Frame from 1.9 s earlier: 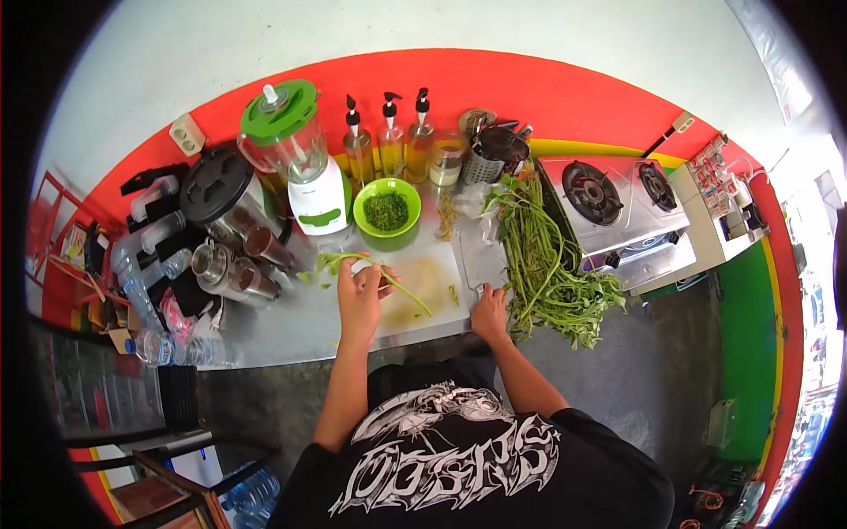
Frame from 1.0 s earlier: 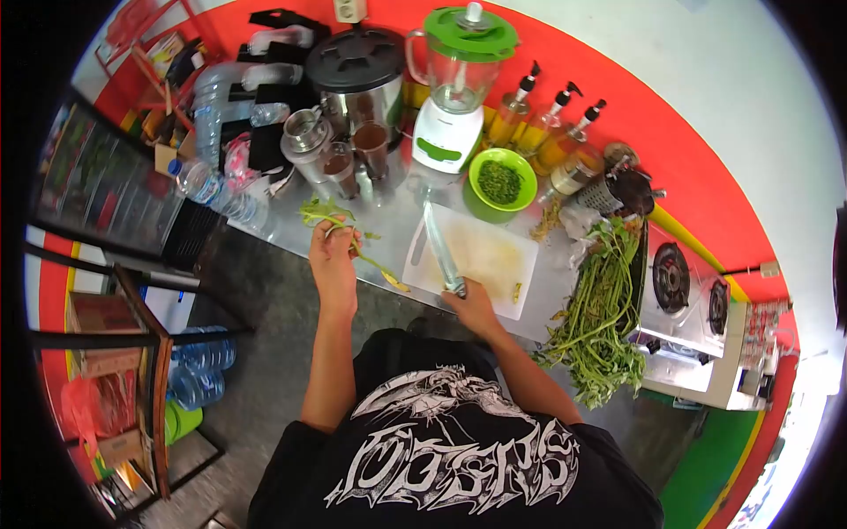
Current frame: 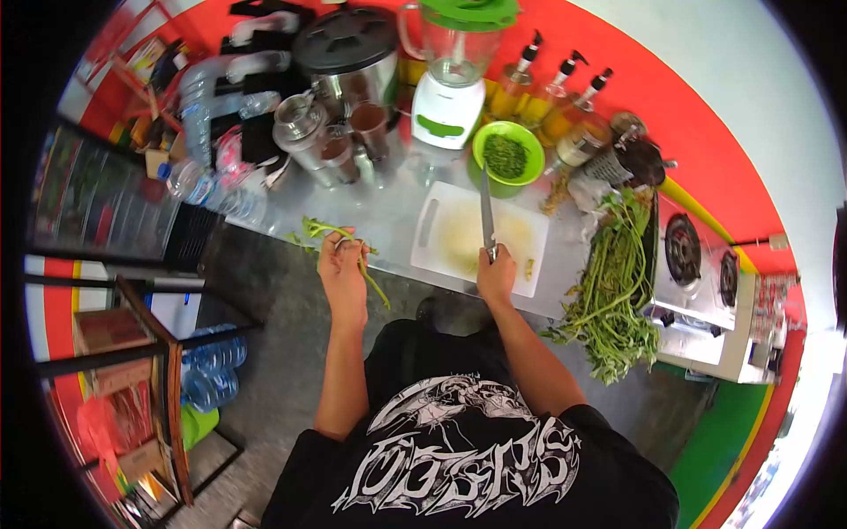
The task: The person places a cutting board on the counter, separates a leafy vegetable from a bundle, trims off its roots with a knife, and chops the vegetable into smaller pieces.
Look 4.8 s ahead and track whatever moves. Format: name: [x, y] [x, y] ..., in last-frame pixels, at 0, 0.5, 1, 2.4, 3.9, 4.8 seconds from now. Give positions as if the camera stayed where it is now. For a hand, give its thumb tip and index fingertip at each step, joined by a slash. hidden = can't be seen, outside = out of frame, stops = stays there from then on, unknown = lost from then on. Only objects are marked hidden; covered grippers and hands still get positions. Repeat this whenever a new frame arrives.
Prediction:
kitchen knife: [487, 221] [544, 256] [526, 260] [487, 213] [487, 211] [507, 218]
leafy water spinach stalk: [349, 254] [436, 224] [418, 220] [454, 212] [463, 219] [468, 212]
left hand: [356, 242]/[353, 231] [444, 227]/[446, 216] [427, 224]/[428, 218] [481, 226]/[481, 221] stops
right hand: [484, 250]/[490, 254] [537, 281]/[542, 278] [511, 291]/[524, 282] [496, 255]/[506, 230] [491, 242]/[489, 224] [514, 242]/[510, 235]

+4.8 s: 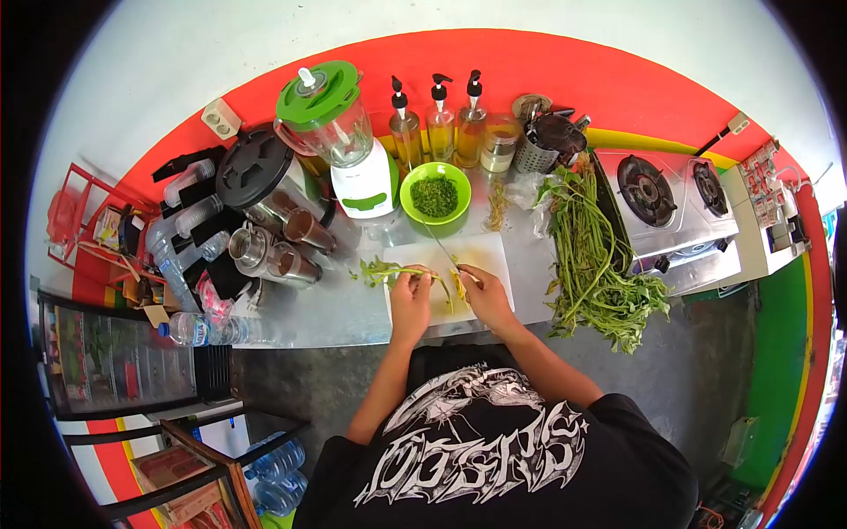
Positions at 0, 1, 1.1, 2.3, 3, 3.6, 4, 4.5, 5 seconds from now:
kitchen knife: [449, 258] [422, 250] [409, 246] [433, 263] [413, 261] [407, 261] [412, 261] [419, 265] [426, 278]
leafy water spinach stalk: [408, 271] [386, 245] [376, 237] [442, 267] [437, 272] [428, 273] [405, 279] [412, 280] [432, 279]
left hand: [426, 275]/[428, 274] [397, 253]/[403, 238] [400, 254]/[405, 237] [440, 283]/[447, 276] [433, 288]/[433, 276] [430, 287]/[432, 275] [431, 292]/[430, 283] [432, 295]/[431, 295] [436, 294]/[439, 295]
right hand: [463, 276]/[460, 270] [454, 279]/[454, 262] [446, 277]/[445, 253] [458, 299]/[448, 275] [444, 309]/[440, 276] [440, 305]/[442, 282] [439, 308]/[441, 277] [441, 310]/[437, 285] [452, 324]/[448, 293]

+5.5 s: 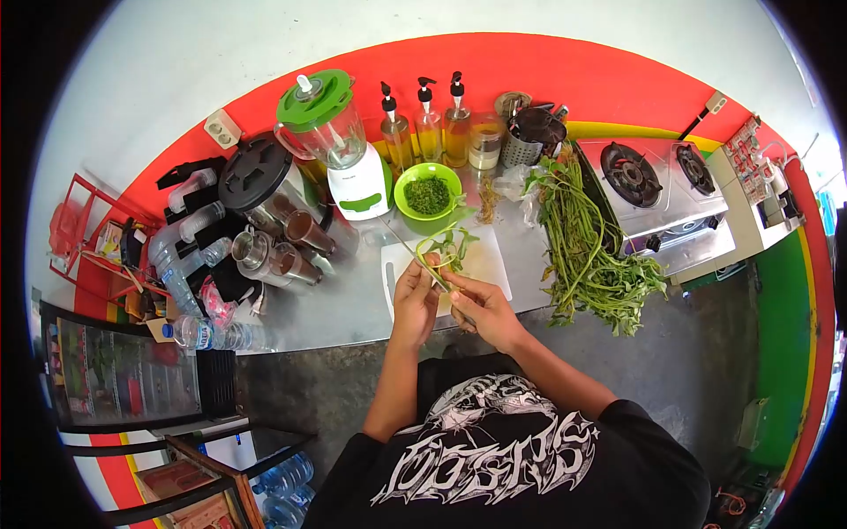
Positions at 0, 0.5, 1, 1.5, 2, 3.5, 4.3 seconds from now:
kitchen knife: [426, 268] [413, 276] [417, 260] [426, 250] [442, 242] stops
leafy water spinach stalk: [434, 257] [425, 255] [432, 253] [430, 254] [428, 258] [415, 272] [408, 253]
left hand: [424, 269]/[436, 258] [411, 280]/[425, 271] [425, 270]/[431, 262] [443, 272]/[440, 270] [442, 274]/[440, 267] [419, 270]/[423, 276] [414, 266]/[411, 242]
right hand: [453, 295]/[441, 271] [445, 297]/[426, 285] [452, 292]/[436, 276] [453, 284]/[445, 265] [459, 273]/[449, 267] [444, 277]/[446, 276] [454, 287]/[452, 276]

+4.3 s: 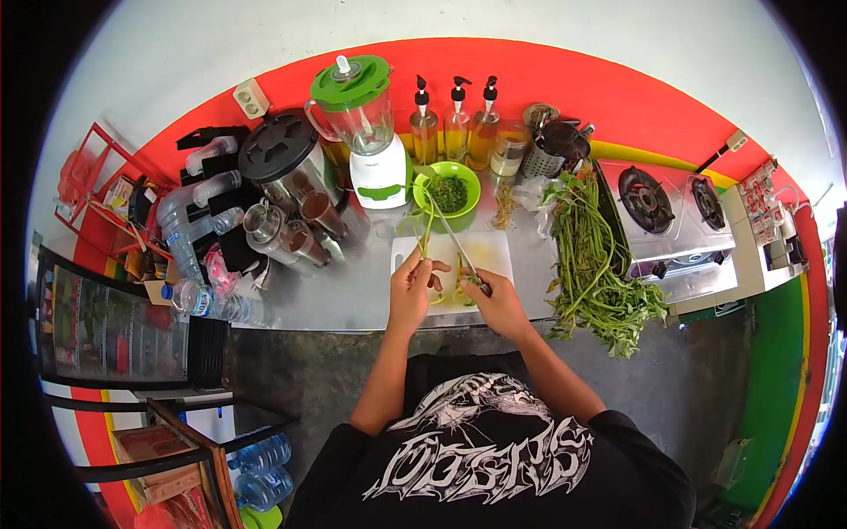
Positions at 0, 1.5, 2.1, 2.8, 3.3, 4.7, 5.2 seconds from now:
kitchen knife: [457, 243] [447, 249] [429, 251] [485, 242] [505, 268] [487, 265] [477, 249]
leafy water spinach stalk: [425, 246] [443, 253] [439, 241] [433, 252] [444, 264] [456, 268] [442, 264]
left hand: [429, 260]/[429, 235] [458, 268]/[465, 273] [449, 269]/[454, 263] [430, 262]/[436, 253] [437, 261]/[443, 255] [448, 278]/[454, 269] [443, 268]/[446, 268]
right hand: [465, 286]/[464, 275] [466, 280]/[460, 258] [456, 280]/[456, 256] [495, 262]/[492, 254] [507, 280]/[517, 269] [498, 275]/[485, 285] [486, 255]/[479, 265]

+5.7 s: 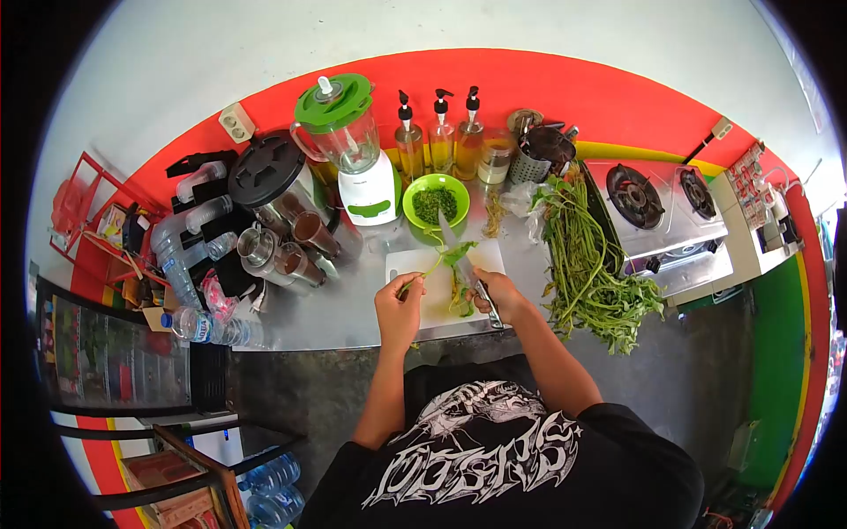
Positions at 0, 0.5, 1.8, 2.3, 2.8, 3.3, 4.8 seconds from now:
kitchen knife: [466, 268] [448, 281] [439, 277] [466, 271] [483, 283] [487, 293] [442, 271]
leafy water spinach stalk: [426, 274] [429, 279] [422, 286] [440, 276] [406, 282] [409, 282] [381, 284]
left hand: [419, 279]/[422, 278] [433, 282]/[433, 275] [426, 288]/[426, 282] [440, 277]/[442, 269] [401, 289]/[401, 280] [404, 288]/[404, 281] [371, 293]/[375, 280]
right hand: [475, 268]/[472, 285] [481, 303]/[477, 269] [463, 300]/[458, 291] [484, 295]/[474, 283] [482, 274]/[474, 274] [487, 293]/[483, 300] [456, 299]/[458, 281]

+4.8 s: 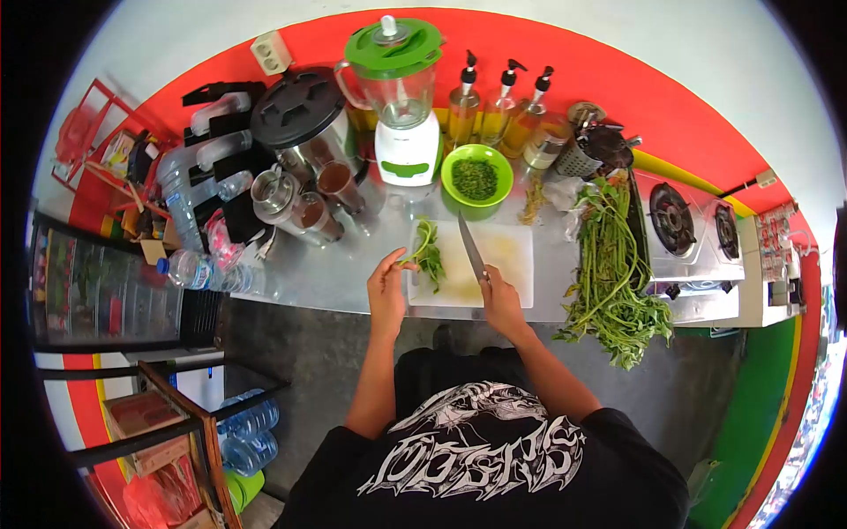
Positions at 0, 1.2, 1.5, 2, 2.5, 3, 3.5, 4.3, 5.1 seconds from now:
kitchen knife: [474, 253] [489, 267] [483, 262] [483, 258] [539, 275] [496, 273] [484, 266] [508, 256] [468, 285]
leafy water spinach stalk: [410, 258] [447, 274] [434, 281] [415, 275] [478, 267] [476, 269] [468, 276] [460, 249] [434, 278]
left hand: [398, 265]/[404, 251] [425, 285]/[423, 275] [414, 300]/[410, 294] [401, 292]/[398, 286] [472, 275]/[470, 268] [469, 280]/[466, 270] [456, 289]/[460, 280] [459, 248]/[467, 247] [454, 290]/[451, 279]
right hand: [482, 284]/[488, 266] [499, 307]/[500, 279] [492, 310]/[492, 275] [492, 296]/[492, 262] [534, 306]/[553, 280] [507, 309]/[508, 285] [494, 304]/[492, 279] [524, 308]/[521, 289] [505, 322]/[488, 303]

